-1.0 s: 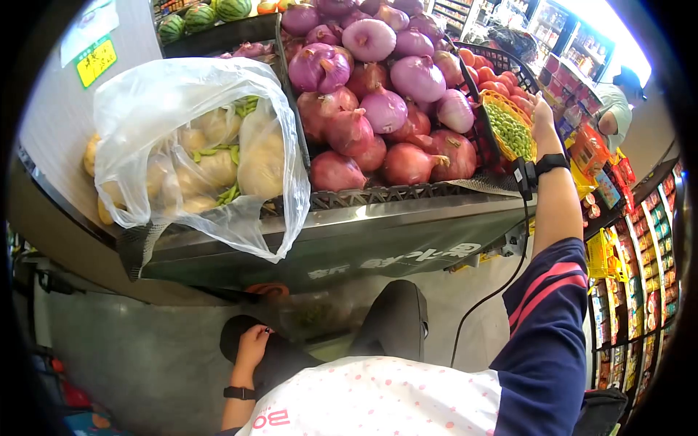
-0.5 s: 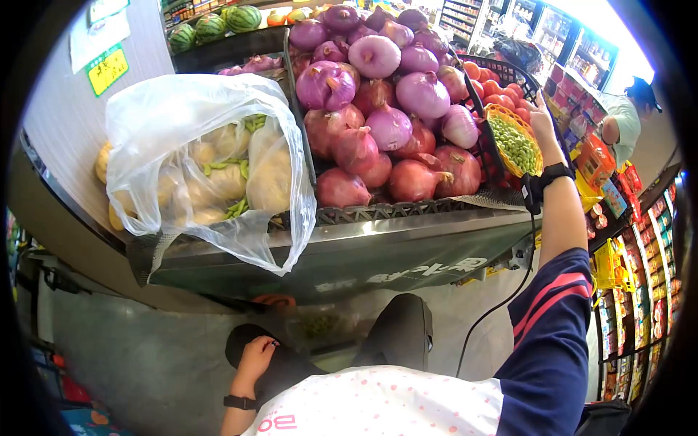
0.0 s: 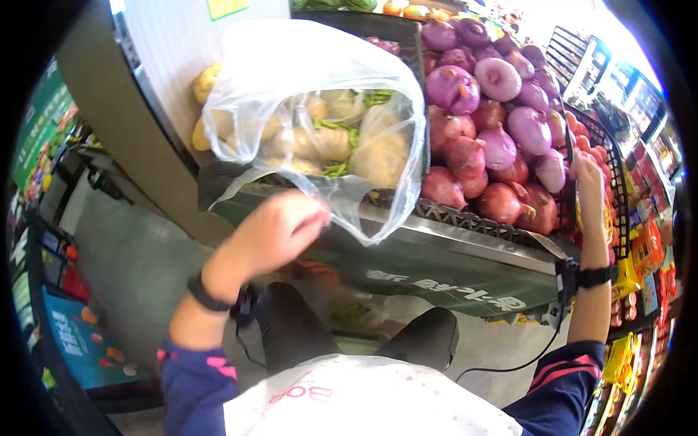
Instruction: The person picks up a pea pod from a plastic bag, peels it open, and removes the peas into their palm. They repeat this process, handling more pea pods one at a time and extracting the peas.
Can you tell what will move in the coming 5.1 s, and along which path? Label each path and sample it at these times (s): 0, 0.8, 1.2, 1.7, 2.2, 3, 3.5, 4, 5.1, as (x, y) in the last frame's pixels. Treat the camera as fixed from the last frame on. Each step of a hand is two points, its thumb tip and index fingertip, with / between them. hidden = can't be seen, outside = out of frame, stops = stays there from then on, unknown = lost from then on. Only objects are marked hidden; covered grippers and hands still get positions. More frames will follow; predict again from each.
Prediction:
green pea pod: hidden hidden (367, 96) (351, 159) hidden hidden (348, 367) hidden (375, 341)
left hand: (320, 221)/(320, 216) (384, 95)/(385, 88) (366, 74)/(372, 67) (352, 129)/(358, 126) (336, 304)/(334, 299) (350, 364)/(351, 358) (345, 363)/(345, 361) (338, 309)/(335, 310) (370, 349)/(372, 347)
right hand: (576, 152)/(575, 171) (523, 319)/(517, 322) (506, 315)/(498, 321) (448, 283)/(439, 287) (346, 310)/(349, 321) (360, 353)/(358, 364) (348, 373)/(356, 376) (395, 333)/(390, 342) (380, 339)/(372, 333)

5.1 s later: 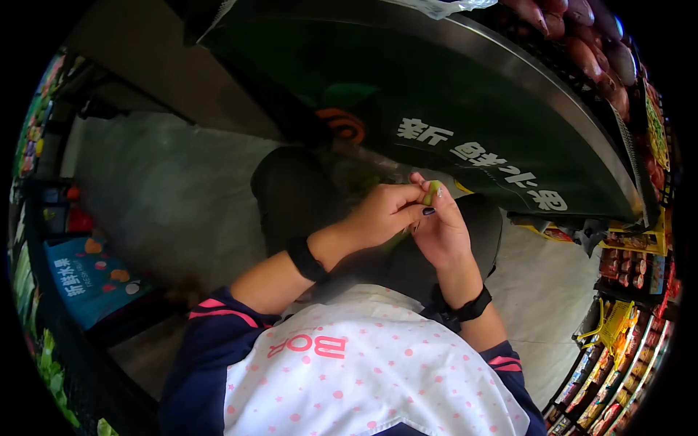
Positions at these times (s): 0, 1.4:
left hand: (421, 207)/(424, 205) (423, 209)/(415, 227)
right hand: (440, 190)/(428, 180) (424, 202)/(424, 228)

